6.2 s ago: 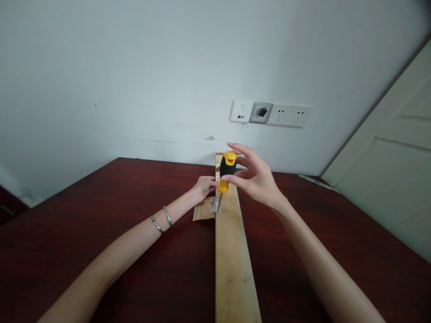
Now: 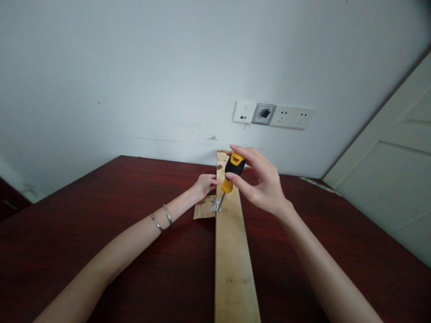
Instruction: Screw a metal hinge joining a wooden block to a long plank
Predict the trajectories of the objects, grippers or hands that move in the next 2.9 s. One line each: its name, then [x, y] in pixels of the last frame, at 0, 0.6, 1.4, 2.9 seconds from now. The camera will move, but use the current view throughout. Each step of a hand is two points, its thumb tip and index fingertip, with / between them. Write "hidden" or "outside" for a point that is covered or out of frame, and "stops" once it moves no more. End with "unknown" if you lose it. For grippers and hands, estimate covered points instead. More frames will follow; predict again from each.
yellow and black screwdriver: [232, 175] [232, 176] [236, 174] [242, 166]
right hand: [230, 177]/[228, 148] [231, 179]/[228, 150] [235, 174]/[236, 145] [241, 166]/[251, 135]

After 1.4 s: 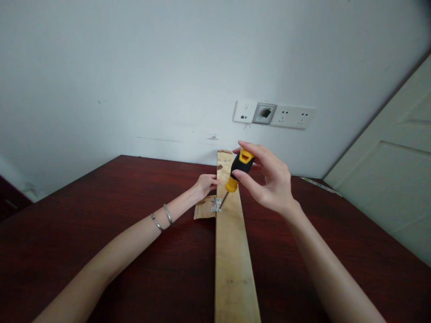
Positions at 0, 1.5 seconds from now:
yellow and black screwdriver: [237, 174] [242, 166]
right hand: [236, 174]/[237, 144] [242, 166]/[252, 135]

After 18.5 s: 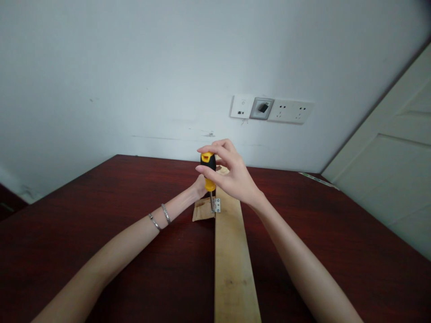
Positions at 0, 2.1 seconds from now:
right hand: [201, 167]/[197, 154] [197, 182]/[196, 160]

